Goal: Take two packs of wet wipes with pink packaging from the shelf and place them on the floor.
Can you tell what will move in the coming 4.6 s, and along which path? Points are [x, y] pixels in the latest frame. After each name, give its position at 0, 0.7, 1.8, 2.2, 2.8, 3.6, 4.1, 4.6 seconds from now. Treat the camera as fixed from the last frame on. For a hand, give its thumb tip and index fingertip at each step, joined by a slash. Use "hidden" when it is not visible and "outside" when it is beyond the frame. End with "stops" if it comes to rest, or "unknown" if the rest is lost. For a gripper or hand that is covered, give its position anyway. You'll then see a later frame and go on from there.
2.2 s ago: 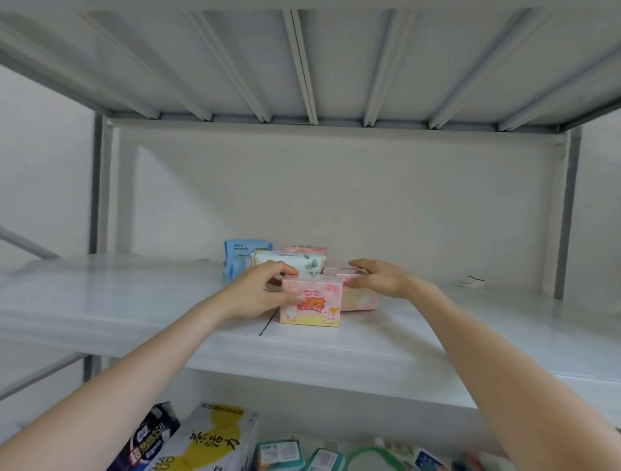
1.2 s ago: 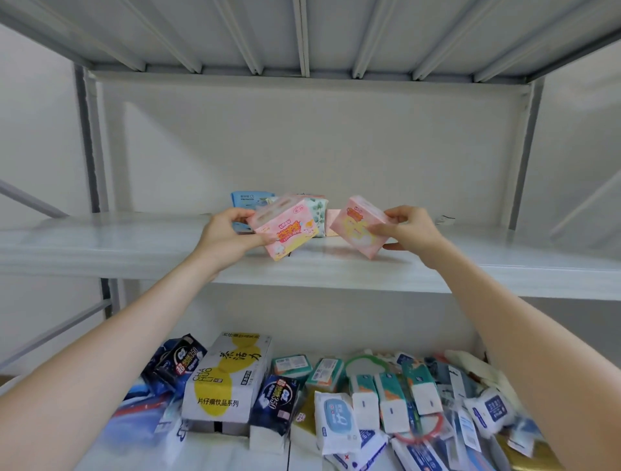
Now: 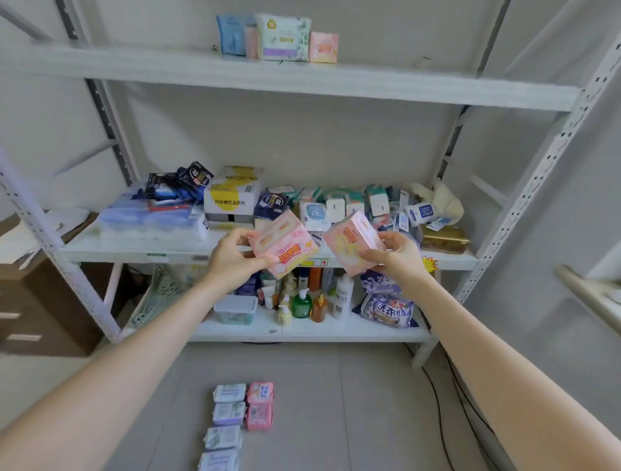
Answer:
small pink and yellow box: [284, 245] [264, 377] [285, 380] [286, 391] [286, 396] stops
small pink and yellow box: [354, 243] [330, 387] [300, 413] [299, 418] [293, 419] [285, 413] stops
left hand: [277, 261]/[260, 236] [256, 394]/[247, 367] [280, 390]/[278, 376] [280, 399]/[279, 384] [279, 399]/[280, 389] [278, 398]/[280, 392] [275, 396]/[276, 380] [266, 401]/[267, 381]
right hand: [358, 254]/[372, 240] [328, 405]/[343, 386] [301, 421]/[306, 406] [301, 426]/[303, 409] [294, 425]/[300, 404] [286, 418]/[294, 400] [289, 420]/[299, 403] [287, 407]/[296, 393]

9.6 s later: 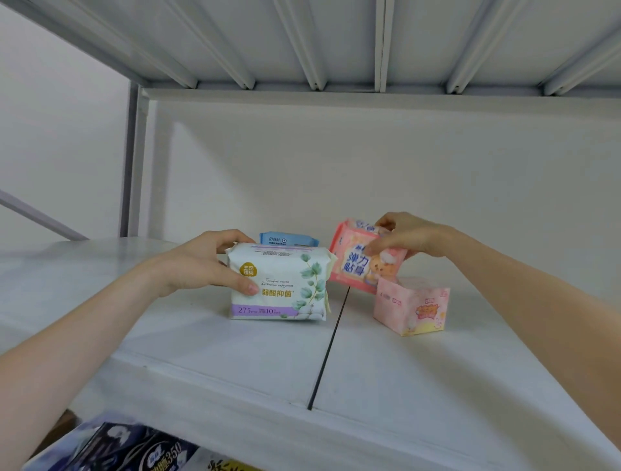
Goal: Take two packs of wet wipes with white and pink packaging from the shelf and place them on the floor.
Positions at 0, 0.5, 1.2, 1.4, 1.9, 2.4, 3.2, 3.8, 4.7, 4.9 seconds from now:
white and purple leaf-print pack: [279, 283] [244, 237] hidden hidden hidden hidden hidden hidden hidden hidden
pink bear-print pack: [367, 256] [404, 195] hidden hidden hidden hidden hidden hidden hidden hidden
left hand: [257, 296]/[262, 257] [226, 268]/[209, 219] unknown
right hand: [365, 255]/[372, 234] [406, 190]/[443, 176] unknown

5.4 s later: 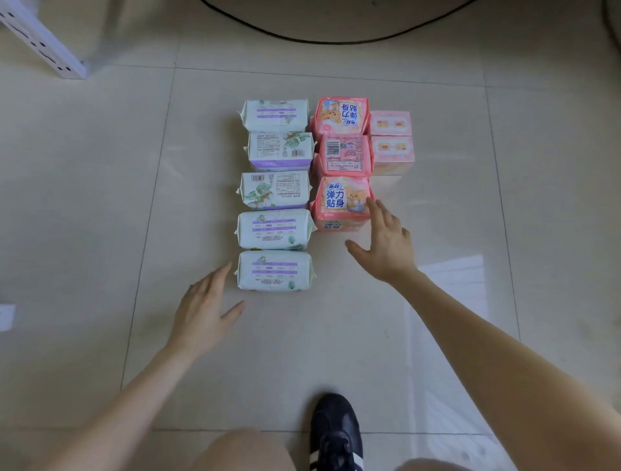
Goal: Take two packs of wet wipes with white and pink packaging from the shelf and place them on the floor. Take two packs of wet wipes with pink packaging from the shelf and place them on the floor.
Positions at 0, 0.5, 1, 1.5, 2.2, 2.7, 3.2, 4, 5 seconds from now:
left hand: [244, 301]/[225, 268] [214, 338]/[207, 274] unknown
right hand: [346, 239]/[371, 198] [376, 280]/[394, 216] unknown

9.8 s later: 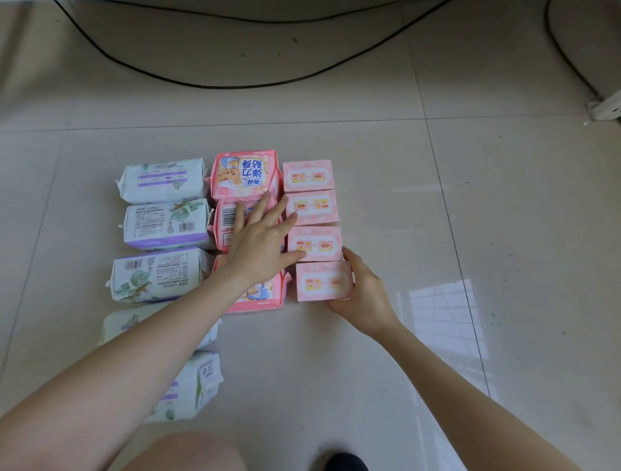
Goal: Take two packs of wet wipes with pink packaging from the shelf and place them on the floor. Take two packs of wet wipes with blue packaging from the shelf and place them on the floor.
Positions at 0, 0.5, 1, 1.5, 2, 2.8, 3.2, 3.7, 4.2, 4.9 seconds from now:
small pink and yellow box: [315, 244] [313, 240] [311, 226] [311, 226] [311, 226] hidden hidden hidden hidden hidden
left hand: [305, 248]/[294, 208] [304, 248]/[295, 209] [279, 268]/[274, 232] [151, 307]/[155, 203] unknown
right hand: [319, 295]/[337, 249] [315, 291]/[332, 245] [339, 301]/[348, 245] [404, 286]/[417, 137] unknown

